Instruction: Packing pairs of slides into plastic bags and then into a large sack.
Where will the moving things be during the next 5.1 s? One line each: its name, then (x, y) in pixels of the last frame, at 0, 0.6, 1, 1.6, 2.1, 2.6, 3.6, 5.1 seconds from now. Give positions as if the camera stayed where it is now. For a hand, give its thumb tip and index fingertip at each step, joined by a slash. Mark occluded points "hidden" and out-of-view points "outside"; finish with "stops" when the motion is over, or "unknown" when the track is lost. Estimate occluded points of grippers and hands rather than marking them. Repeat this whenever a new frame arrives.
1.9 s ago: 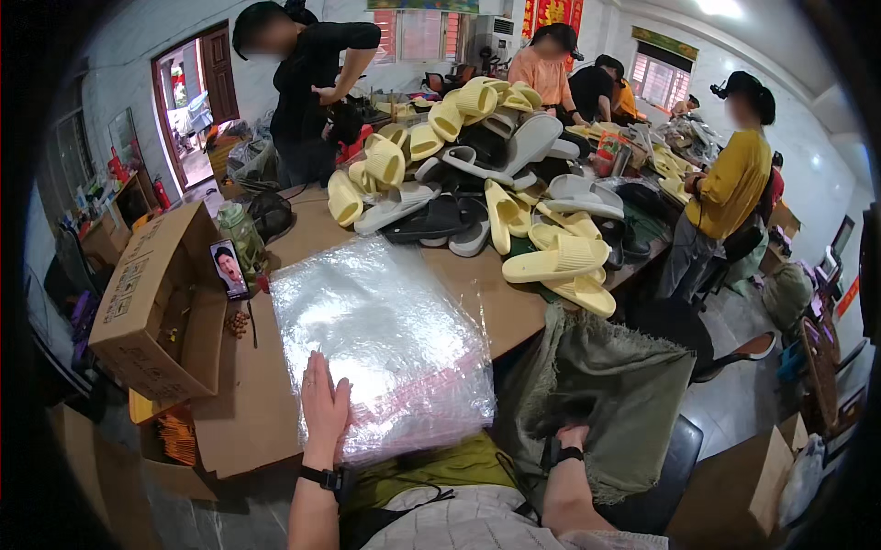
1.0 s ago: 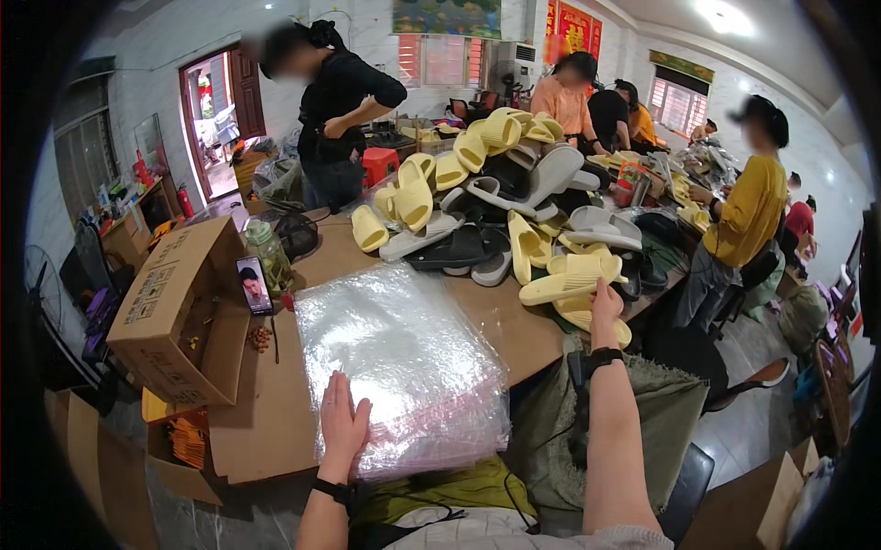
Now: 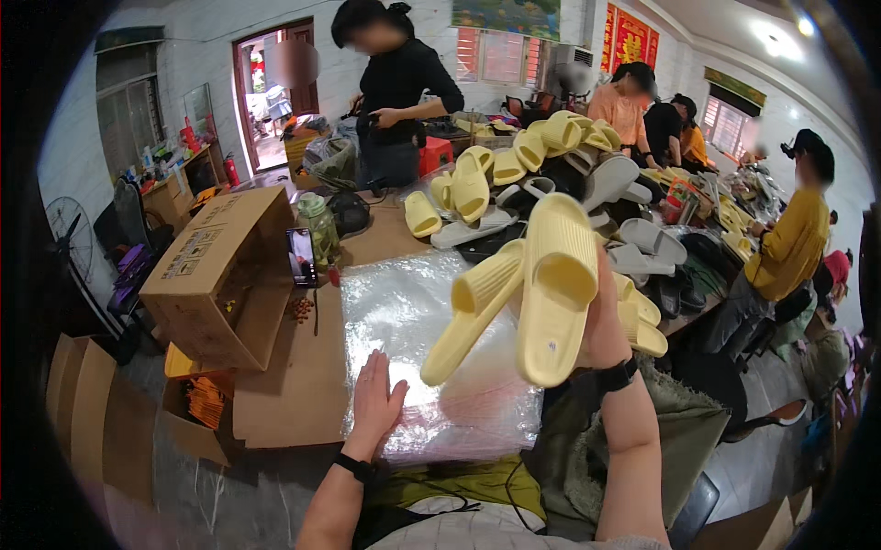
pair of yellow slides: (526, 293) (476, 369) (466, 371) (477, 344) (463, 360) (515, 371) (544, 388) (531, 395)
left hand: (403, 385)/(381, 356) (412, 382)/(390, 355) (411, 382)/(389, 356) (413, 382)/(394, 356) (412, 381)/(393, 356) (404, 391)/(398, 363) (424, 408)/(421, 376) (418, 382)/(418, 380)
right hand: (603, 244)/(569, 233) (522, 307)/(523, 312) (477, 383)/(497, 373) (480, 337)/(495, 340) (466, 354)/(480, 354) (535, 370)/(543, 376) (560, 389)/(561, 377) (546, 397)/(549, 381)

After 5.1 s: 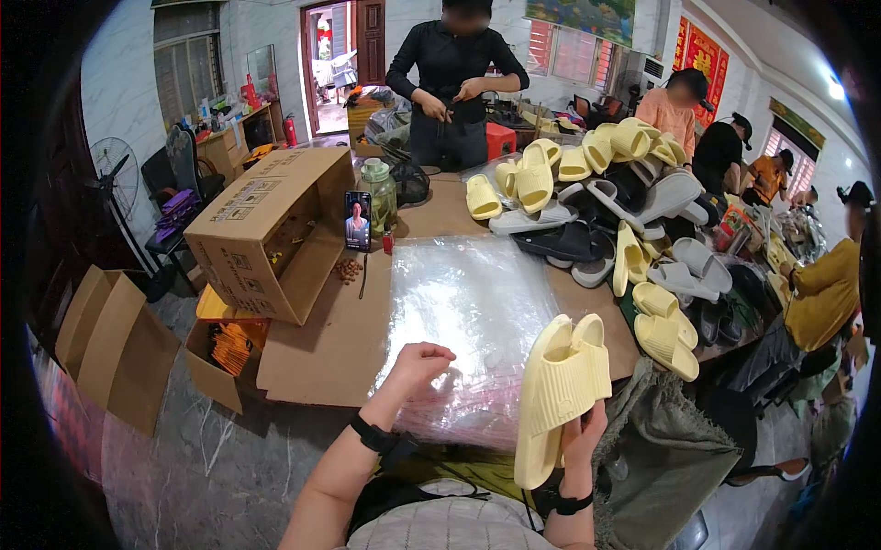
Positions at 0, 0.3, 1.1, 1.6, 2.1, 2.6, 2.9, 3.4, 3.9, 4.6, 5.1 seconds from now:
pair of yellow slides: (562, 392) (513, 409) (500, 382) (492, 327) (495, 331) (493, 330) (492, 329) (500, 333) (504, 334) (647, 393) (585, 459)
clear plastic bag: (471, 338) (471, 338) (469, 338) (471, 335) (479, 336) (478, 336) (476, 335) (483, 335) (492, 338) (635, 402) (588, 460)
left hand: (451, 362)/(451, 360) (454, 353)/(454, 346) (496, 395)/(504, 384) (477, 403)/(483, 393) (458, 354)/(452, 325) (454, 362)/(451, 333) (454, 364)/(455, 336) (459, 362)/(432, 324) (459, 365)/(437, 327) (444, 364)/(425, 326) unknown
right hand: (575, 397)/(581, 381) (527, 422)/(534, 402) (501, 387)/(516, 389) (494, 327)/(508, 315) (515, 378)/(517, 378) (490, 340)/(515, 344) (484, 326)/(505, 329) (500, 330)/(511, 334) (503, 328)/(514, 332) (647, 400)/(651, 391) (594, 466)/(589, 462)

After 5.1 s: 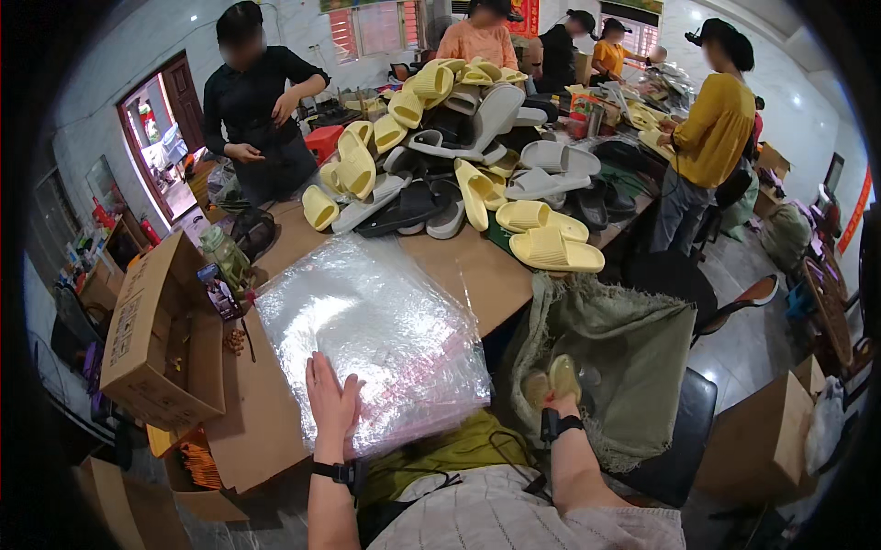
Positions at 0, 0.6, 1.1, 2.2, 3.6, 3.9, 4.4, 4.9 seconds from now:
pair of yellow slides: (551, 238) (559, 236) (532, 247) (371, 347) (467, 339) (463, 340) (463, 343) (458, 348)
right hand: (566, 386)/(559, 386) (570, 249)/(579, 237) (527, 256)/(553, 210) (383, 339)/(393, 331) (491, 334)/(492, 331) (489, 338)/(488, 335) (488, 343)/(484, 326) (484, 350)/(478, 332)

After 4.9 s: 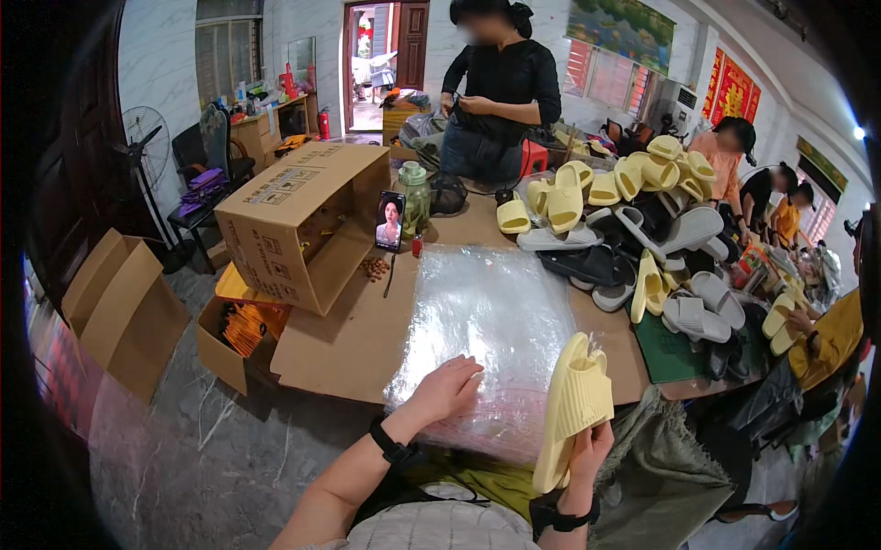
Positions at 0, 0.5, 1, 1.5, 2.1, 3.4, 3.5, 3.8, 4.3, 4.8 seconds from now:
pair of yellow slides: (575, 404) (529, 421) (511, 429) (504, 397) (512, 387) (511, 345) (511, 346) (509, 347) (504, 339) (520, 355)
clear plastic bag: (487, 349) (492, 346) (490, 346) (493, 346) (493, 345) (498, 349) (498, 350) (496, 351) (492, 346) (508, 360)
left hand: (478, 381)/(477, 370) (478, 377)/(477, 370) (479, 373)/(481, 364) (496, 398)/(503, 388) (499, 409)/(508, 399) (467, 372)/(457, 334) (467, 372)/(457, 334) (465, 372)/(456, 336) (465, 377)/(458, 336) (466, 374)/(452, 331)
right hand: (583, 417)/(587, 401) (538, 432)/(540, 419) (516, 432)/(532, 443) (504, 399)/(517, 409) (512, 396)/(524, 398) (510, 417)/(522, 400) (511, 416)/(523, 401) (526, 378)/(536, 371) (500, 331)/(514, 335) (523, 360)/(534, 369)

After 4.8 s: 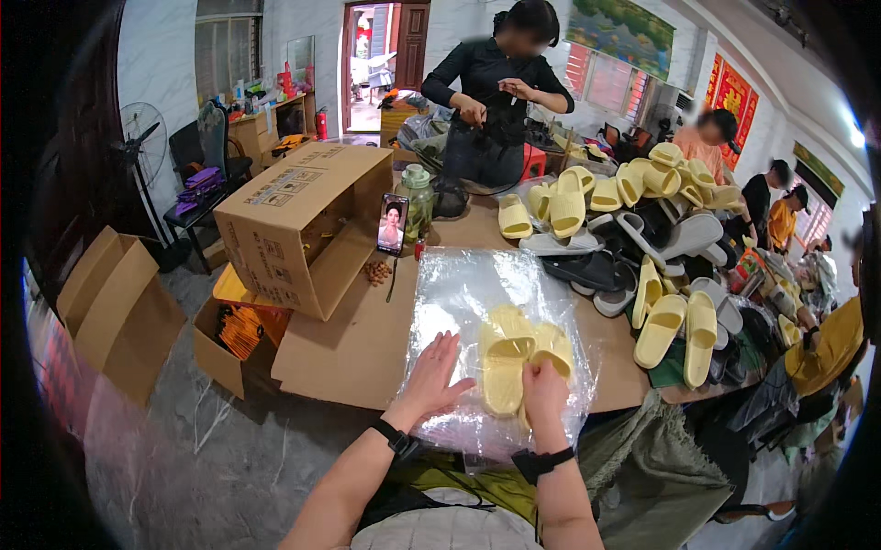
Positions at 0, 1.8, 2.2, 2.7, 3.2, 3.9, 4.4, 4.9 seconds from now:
pair of yellow slides: (524, 360) (597, 494) hidden hidden hidden hidden hidden hidden
pair of yellow slides: (680, 334) (680, 334) (680, 334) (681, 336) (681, 343) (526, 349) (509, 360) (560, 369)
clear plastic bag: (512, 366) (592, 497) hidden hidden hidden hidden hidden hidden
right hand: (526, 365)/(537, 374) (594, 503)/(594, 499) (634, 453)/(634, 451) (659, 341)/(672, 332) (664, 336)/(680, 334) (520, 364)/(536, 338) (502, 352)/(521, 353) (565, 367)/(575, 378)

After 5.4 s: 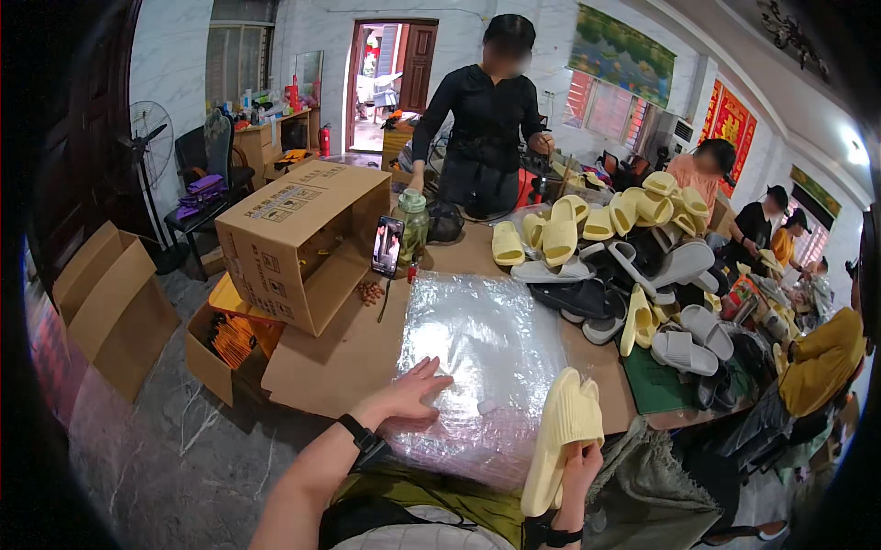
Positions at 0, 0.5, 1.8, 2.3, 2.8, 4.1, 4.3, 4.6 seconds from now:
pair of yellow slides: (564, 434) (559, 434) (588, 441) (573, 443) (556, 441) (490, 449) (496, 454) (503, 449)
left hand: (433, 414)/(449, 378) (454, 426)/(456, 400) (448, 398)/(457, 391) (449, 399)/(455, 393) (464, 424)/(466, 407) (451, 375)/(456, 365) (462, 391)/(470, 380) (488, 425)/(499, 415)
right hand: (575, 433)/(573, 435) (568, 440)/(569, 441) (589, 451)/(595, 436) (578, 456)/(585, 439) (561, 457)/(570, 438) (496, 467)/(508, 462) (501, 464)/(514, 464) (502, 444)/(512, 446)

